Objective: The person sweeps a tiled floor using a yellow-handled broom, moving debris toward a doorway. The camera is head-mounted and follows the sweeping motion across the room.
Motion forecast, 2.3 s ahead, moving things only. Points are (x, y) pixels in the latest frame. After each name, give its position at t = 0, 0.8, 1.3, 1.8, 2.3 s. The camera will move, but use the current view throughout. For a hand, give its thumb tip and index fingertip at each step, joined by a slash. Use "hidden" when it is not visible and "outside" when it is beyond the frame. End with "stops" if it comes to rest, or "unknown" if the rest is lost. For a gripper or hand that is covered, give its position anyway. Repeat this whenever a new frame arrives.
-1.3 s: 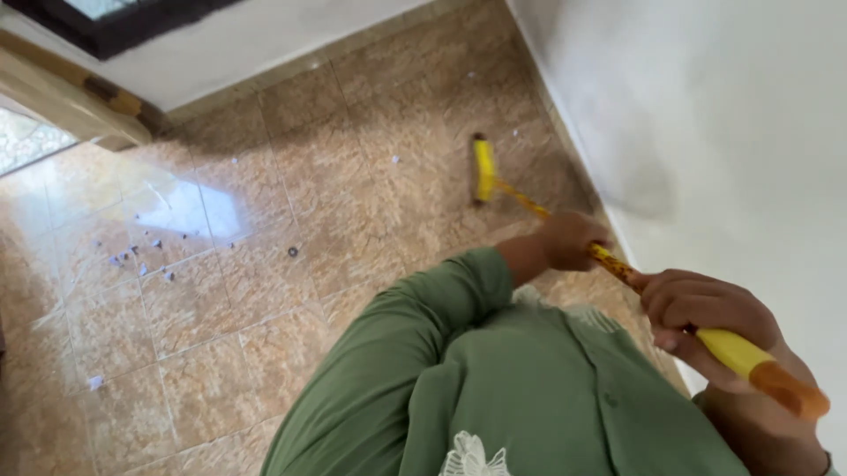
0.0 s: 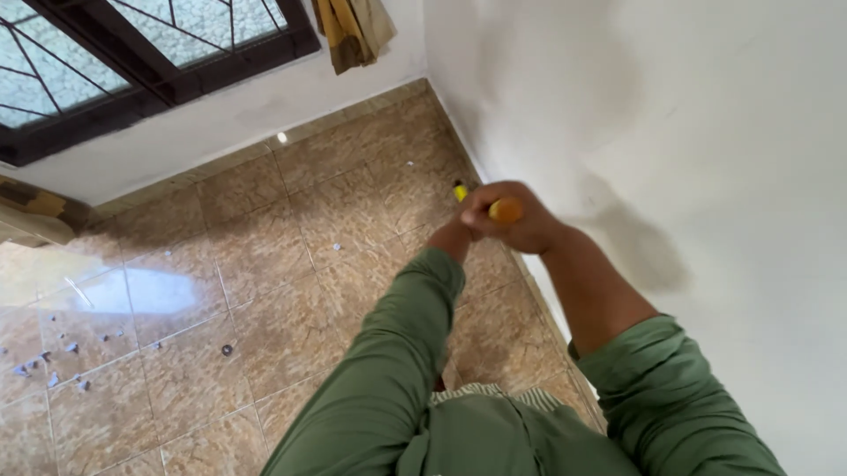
yellow-handled broom: (487, 208) (408, 145) (403, 246) (407, 228) (472, 192)
left hand: (510, 188)/(508, 190) (439, 150)/(440, 153) (430, 250)/(433, 249) (432, 246)/(430, 238) (489, 214)/(485, 214)
right hand: (462, 215)/(483, 223) (384, 130)/(404, 138) (379, 268)/(386, 260) (415, 234)/(432, 235) (466, 193)/(481, 191)

